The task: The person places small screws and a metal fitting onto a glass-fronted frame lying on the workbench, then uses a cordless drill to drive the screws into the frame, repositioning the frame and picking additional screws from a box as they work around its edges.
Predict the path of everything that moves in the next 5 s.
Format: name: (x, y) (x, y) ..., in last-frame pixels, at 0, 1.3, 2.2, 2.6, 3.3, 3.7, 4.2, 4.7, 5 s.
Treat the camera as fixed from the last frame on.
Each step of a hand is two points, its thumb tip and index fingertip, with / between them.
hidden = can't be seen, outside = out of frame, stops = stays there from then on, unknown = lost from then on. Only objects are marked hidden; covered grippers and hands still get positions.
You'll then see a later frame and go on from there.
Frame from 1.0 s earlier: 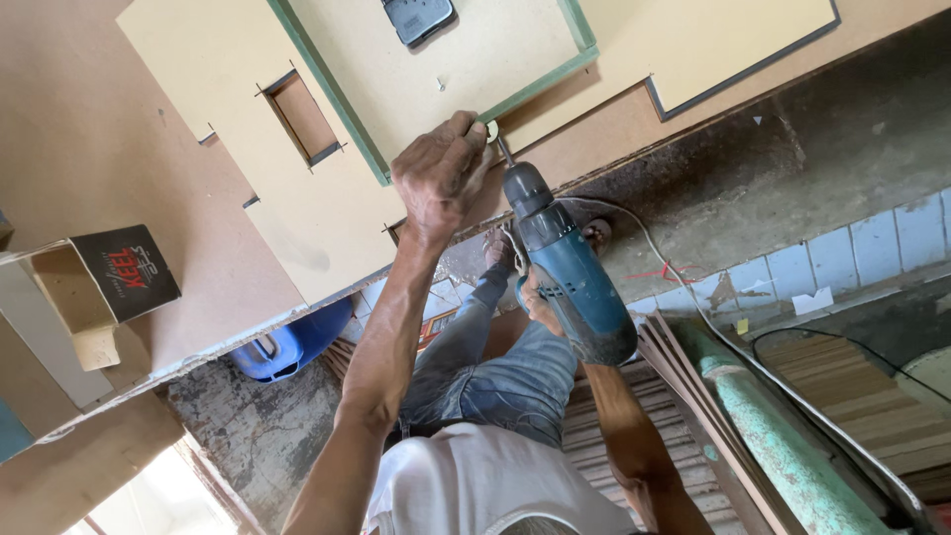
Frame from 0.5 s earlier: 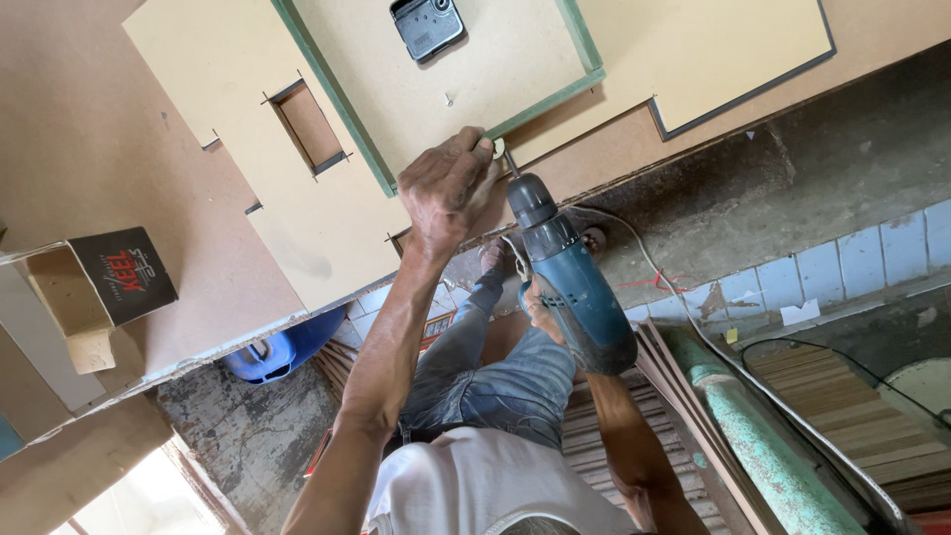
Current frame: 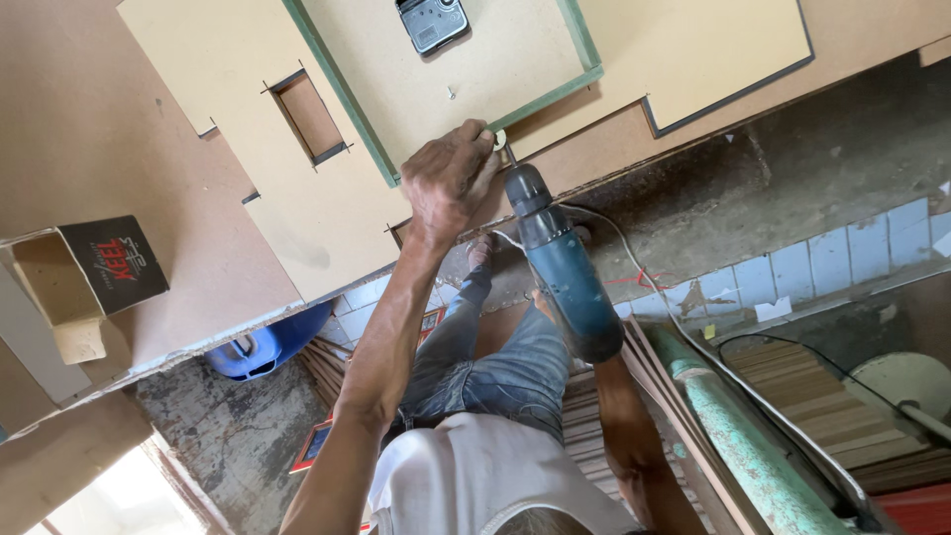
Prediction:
blue and black power drill: (565, 272) (721, 341) (718, 393) (721, 395) (701, 382) (688, 366) (677, 355) (679, 367) (681, 366)
small silver screw: (450, 92) hidden (595, 202) (592, 201) (578, 225) (562, 201) (561, 189) (579, 196) (581, 191)
left hand: (493, 140)/(489, 137) (488, 123)/(486, 119) (580, 194)/(594, 188) (577, 194)/(591, 186) (574, 221)/(586, 208) (542, 190)/(553, 165) (498, 121)/(501, 102) (501, 118)/(512, 95) (504, 115)/(515, 92)
right hand: (545, 303)/(533, 273) (688, 366)/(665, 325) (727, 407)/(678, 357) (637, 431)/(651, 378) (630, 413)/(639, 374) (623, 405)/(635, 360) (606, 398)/(614, 353) stops

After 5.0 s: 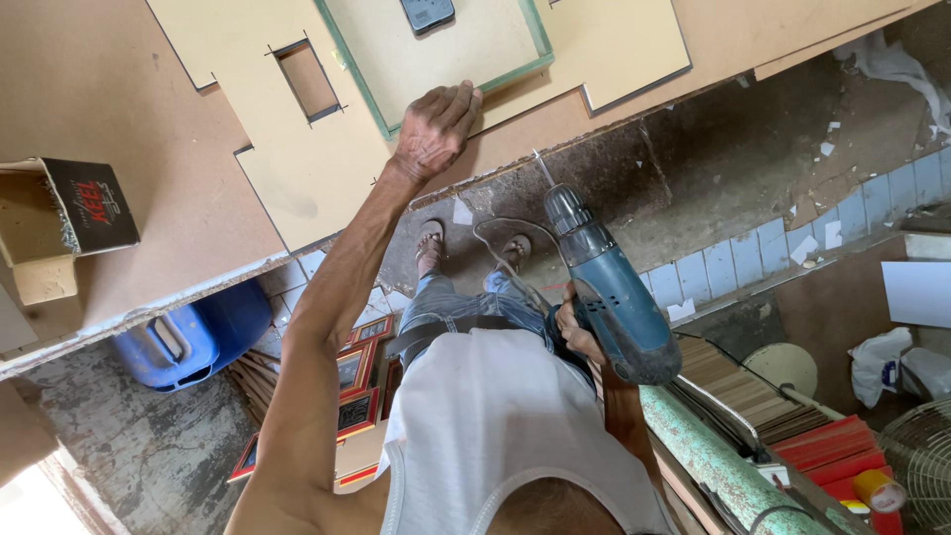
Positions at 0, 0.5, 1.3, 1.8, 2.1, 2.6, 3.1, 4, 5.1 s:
blue and black power drill: (614, 291) (585, 289) (493, 239) (470, 226) (469, 225) (469, 229) (472, 228) (560, 220) outside
small silver screw: (536, 153) (518, 156) (444, 112) hidden hidden hidden hidden hidden hidden
left hand: (470, 103)/(479, 85) (465, 111)/(471, 91) (450, 144)/(446, 73) (438, 116)/(438, 68) (438, 117)/(435, 70) (432, 128)/(438, 73) (439, 126)/(440, 75) (435, 109)/(459, 75) (407, 144)/(396, 133)
right hand: (556, 329)/(565, 292) (535, 324)/(545, 289) (504, 241)/(449, 236) (477, 231)/(429, 222) (476, 235)/(432, 225) (479, 244)/(438, 232) (471, 248)/(438, 238) (530, 255)/(527, 235) (763, 40)/outside

